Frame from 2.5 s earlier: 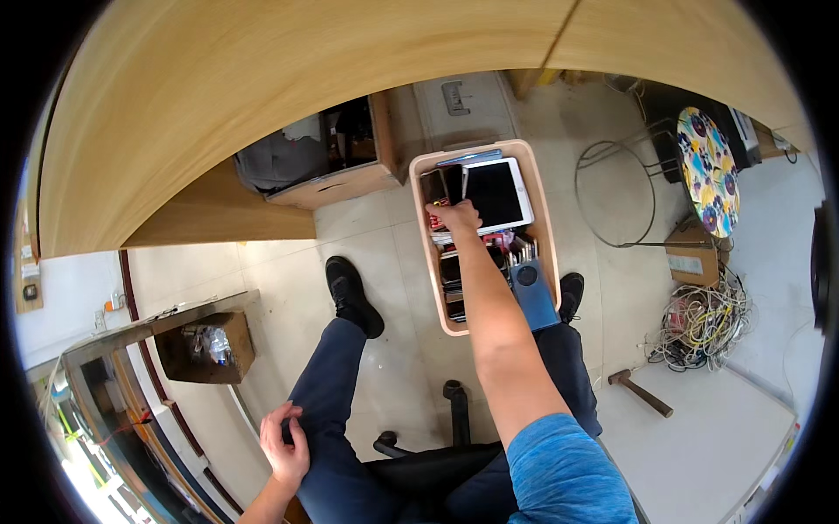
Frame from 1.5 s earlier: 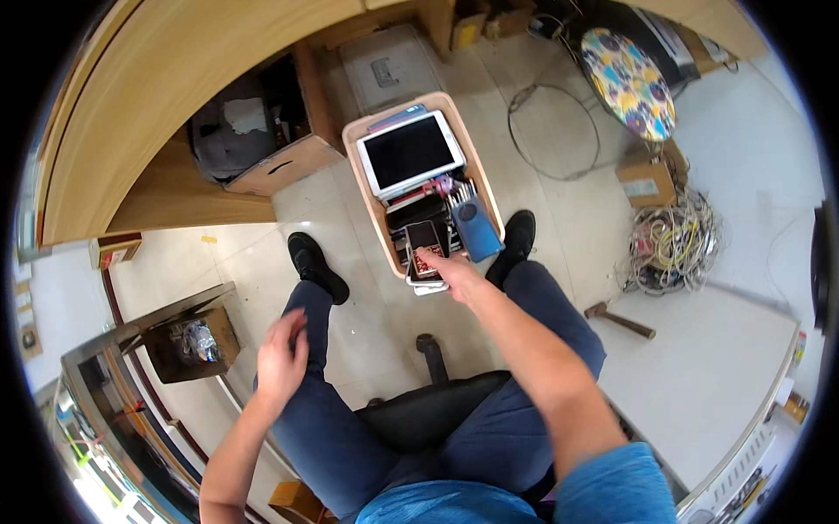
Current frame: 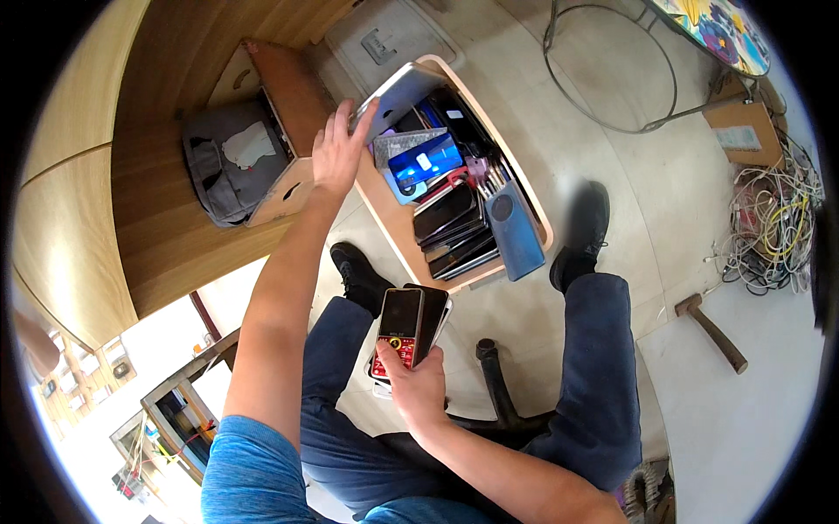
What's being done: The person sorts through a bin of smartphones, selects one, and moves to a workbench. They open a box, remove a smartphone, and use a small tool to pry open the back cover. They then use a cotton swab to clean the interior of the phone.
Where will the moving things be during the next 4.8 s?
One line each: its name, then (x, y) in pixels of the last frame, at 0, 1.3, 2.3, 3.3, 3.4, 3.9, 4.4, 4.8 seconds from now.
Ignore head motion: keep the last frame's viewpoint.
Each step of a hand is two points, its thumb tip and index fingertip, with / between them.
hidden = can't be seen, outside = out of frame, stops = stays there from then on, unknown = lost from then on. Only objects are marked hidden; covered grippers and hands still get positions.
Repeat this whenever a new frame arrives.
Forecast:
stack of white tablets: (393, 100) (380, 103) (380, 103) (380, 103) (380, 103) (380, 103) (380, 103) (406, 133)
phone in a bubble wrap sleeve: (397, 143) (397, 143) (407, 126) (404, 143) stops
light blue and purple phone with round camera: (404, 187) (404, 187) (404, 187) (414, 182) (412, 180) (380, 158) (398, 178) (410, 191)
glossy royal blue phone with white sticker: (425, 160) (443, 152) (441, 133) stops
left hand: (350, 138)/(372, 99) (440, 186)/(433, 126) (386, 130)/(399, 114) (415, 205)/(411, 171) (414, 206)/(416, 170) (370, 184)/(385, 160) (424, 189)/(423, 168) (443, 139)/(457, 115)

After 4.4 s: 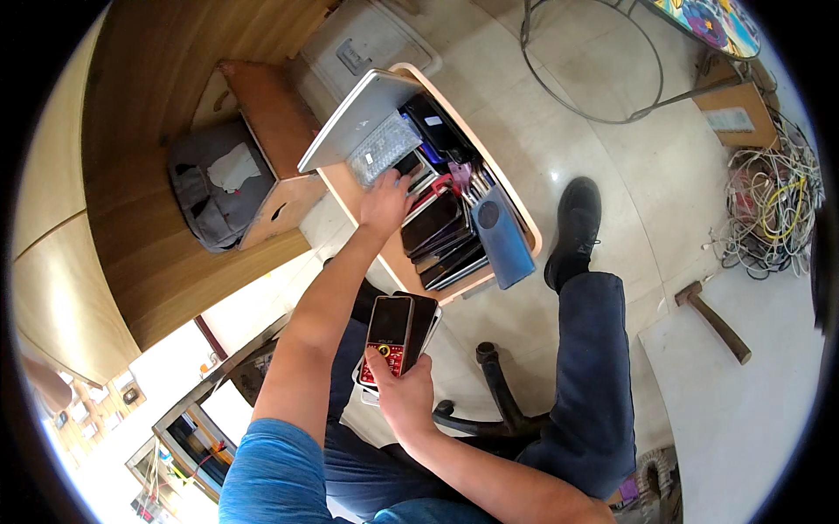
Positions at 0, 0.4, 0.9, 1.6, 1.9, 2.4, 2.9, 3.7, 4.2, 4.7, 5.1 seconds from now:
stack of phones topped by a red keypad phone: (396, 341) (399, 343) (402, 339) (394, 338) (392, 339) (386, 335) (387, 331) (424, 264) (438, 215) (443, 180) (413, 218)
stack of white tablets: (358, 119) (387, 144) (370, 144) (351, 110) (360, 115) (359, 146) hidden hidden hidden hidden hidden
left hand: (410, 199)/(407, 178) (425, 147)/(437, 121) (439, 151)/(425, 126) (385, 129)/(399, 114) (348, 135)/(335, 113) (331, 192)/(318, 186) unknown
right hand: (371, 350)/(398, 361) (373, 353)/(399, 363) (376, 349)/(399, 361) (369, 351)/(393, 360) (368, 349)/(395, 359) (357, 347)/(392, 354) (359, 342)/(389, 349) (407, 267)/(425, 265) (428, 193)/(444, 200) (460, 196)/(471, 190) (387, 464)/(336, 401)

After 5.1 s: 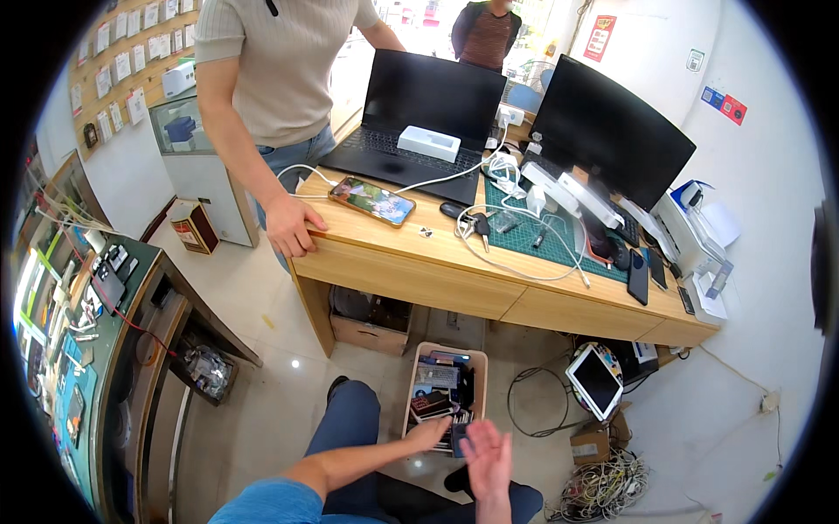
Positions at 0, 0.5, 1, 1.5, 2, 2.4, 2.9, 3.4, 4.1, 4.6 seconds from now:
stack of phones topped by a red keypad phone: (430, 406) (430, 406) (430, 406) (430, 406) (430, 406) (430, 406) (430, 406) (436, 412) (431, 413) (459, 402)
left hand: (453, 423)/(451, 417) (493, 449)/(500, 458) (479, 460)/(486, 461) (485, 450)/(493, 451) (490, 455)/(500, 456) (491, 438)/(495, 447) (429, 434)/(423, 415) (429, 429)/(429, 393) (421, 428)/(423, 395) (441, 423)/(442, 401)
right hand: (511, 434)/(485, 422) (507, 454)/(516, 446) (534, 478)/(536, 479) (540, 473)/(539, 471) (525, 481)/(525, 480) (488, 427)/(494, 417) (496, 419)/(499, 422) (517, 414)/(519, 414) (522, 410)/(522, 410) (478, 404)/(483, 412)

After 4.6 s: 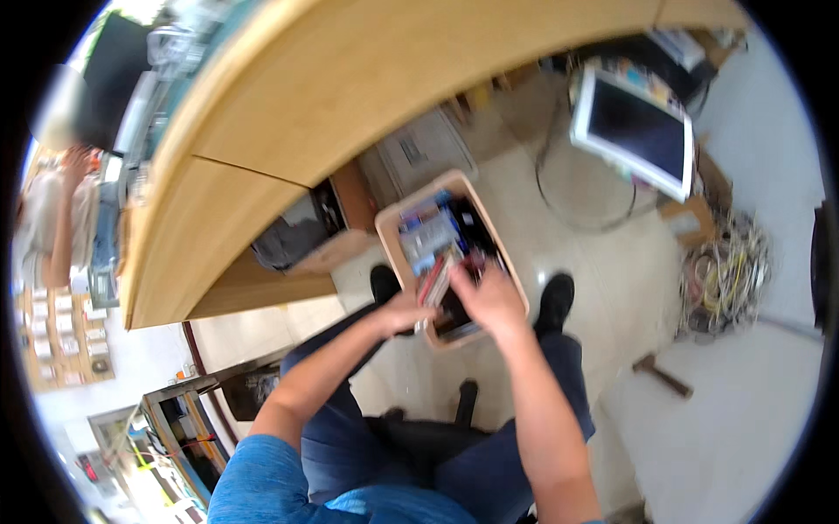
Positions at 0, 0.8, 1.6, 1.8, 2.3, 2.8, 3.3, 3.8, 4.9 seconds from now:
stack of phones topped by a red keypad phone: (437, 280) (467, 254) (439, 284) (446, 280) (432, 287) (437, 283) (423, 287) (428, 288) (443, 285)
left hand: (439, 315)/(433, 277) (490, 302)/(464, 265) (416, 245)/(453, 254) (419, 237)/(451, 240) (421, 240)/(440, 246) (431, 248)/(428, 243) (416, 237)/(422, 251) (398, 231)/(430, 248) (416, 232)/(443, 245)
right hand: (454, 274)/(483, 267) (457, 264)/(485, 244) (443, 241)/(442, 256) (453, 233)/(443, 245) (450, 238)/(425, 273) (445, 243)/(429, 271) (416, 281)/(424, 261) (420, 278)/(426, 264) (430, 279)/(432, 270)

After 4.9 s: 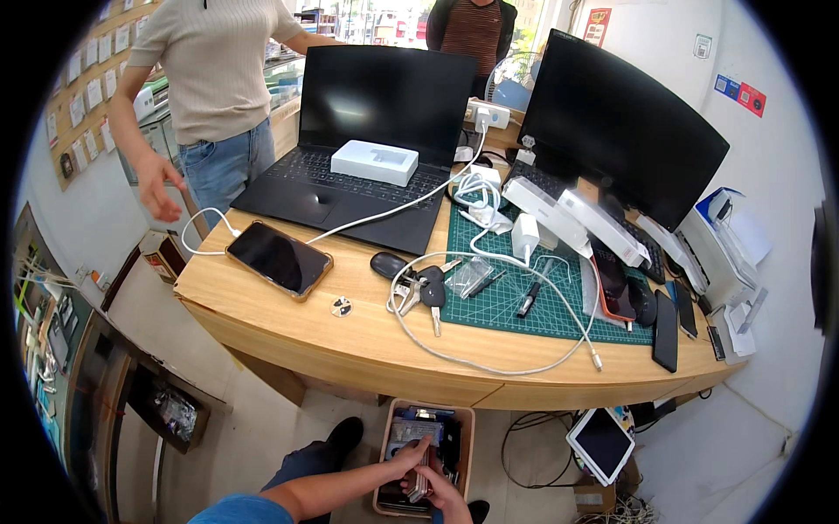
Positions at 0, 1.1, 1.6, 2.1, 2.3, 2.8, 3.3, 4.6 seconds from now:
stack of phones topped by a red keypad phone: (421, 476) (420, 474) (420, 475) (406, 476) (392, 481) (386, 483) (394, 487) (411, 478)
left hand: (426, 433)/(427, 448) (426, 436)/(425, 445) (427, 443)/(426, 448) (410, 443)/(414, 454) (404, 453)/(405, 468) (399, 464)/(391, 460) (423, 472)/(393, 439) (374, 493)/(370, 464)
right hand: (415, 467)/(413, 460) (420, 466)/(414, 464) (417, 465)/(414, 459) (400, 470)/(400, 460) (384, 476)/(387, 458) (409, 461)/(370, 467) (405, 459)/(379, 474) (435, 459)/(403, 468)

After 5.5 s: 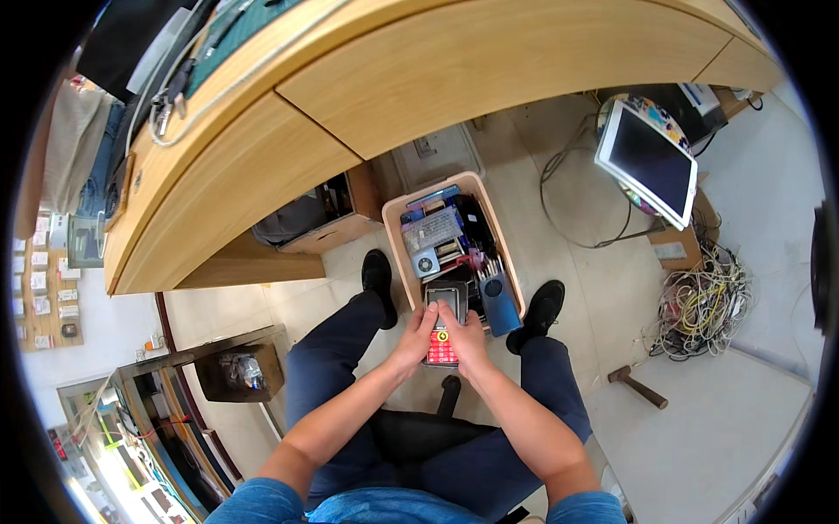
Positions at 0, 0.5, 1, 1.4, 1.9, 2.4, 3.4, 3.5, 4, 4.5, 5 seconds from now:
stack of phones topped by a red keypad phone: (443, 325) (441, 332) (440, 334) (441, 332) (444, 331) (450, 323) (680, 178) (676, 176) stops
phone in a bubble wrap sleeve: (431, 229) (431, 229) (444, 234) (449, 247) (444, 239) (642, 146) stops
light blue and purple phone with round camera: (425, 261) (425, 261) (425, 261) (425, 261) (425, 261) (425, 261) (425, 261) (425, 261) (425, 261) (425, 261) (401, 243)
left hand: (430, 304)/(436, 306) (427, 255)/(417, 217) (430, 255)/(425, 221) (443, 259)/(430, 234) (439, 241)/(434, 227) (631, 139)/(617, 116) (309, 361)/(309, 342) (306, 368)/(306, 348) (328, 375)/(325, 354) (316, 387)/(332, 371) (305, 392)/(323, 381)
right hand: (442, 304)/(447, 312) (450, 310)/(444, 328) (442, 315)/(436, 328) (446, 311)/(437, 325) (452, 307)/(441, 321) (459, 296)/(444, 308) (689, 153)/(693, 180) (683, 154)/(687, 182) (634, 216)/(634, 195) (442, 264)/(460, 252) (419, 273)/(426, 258)

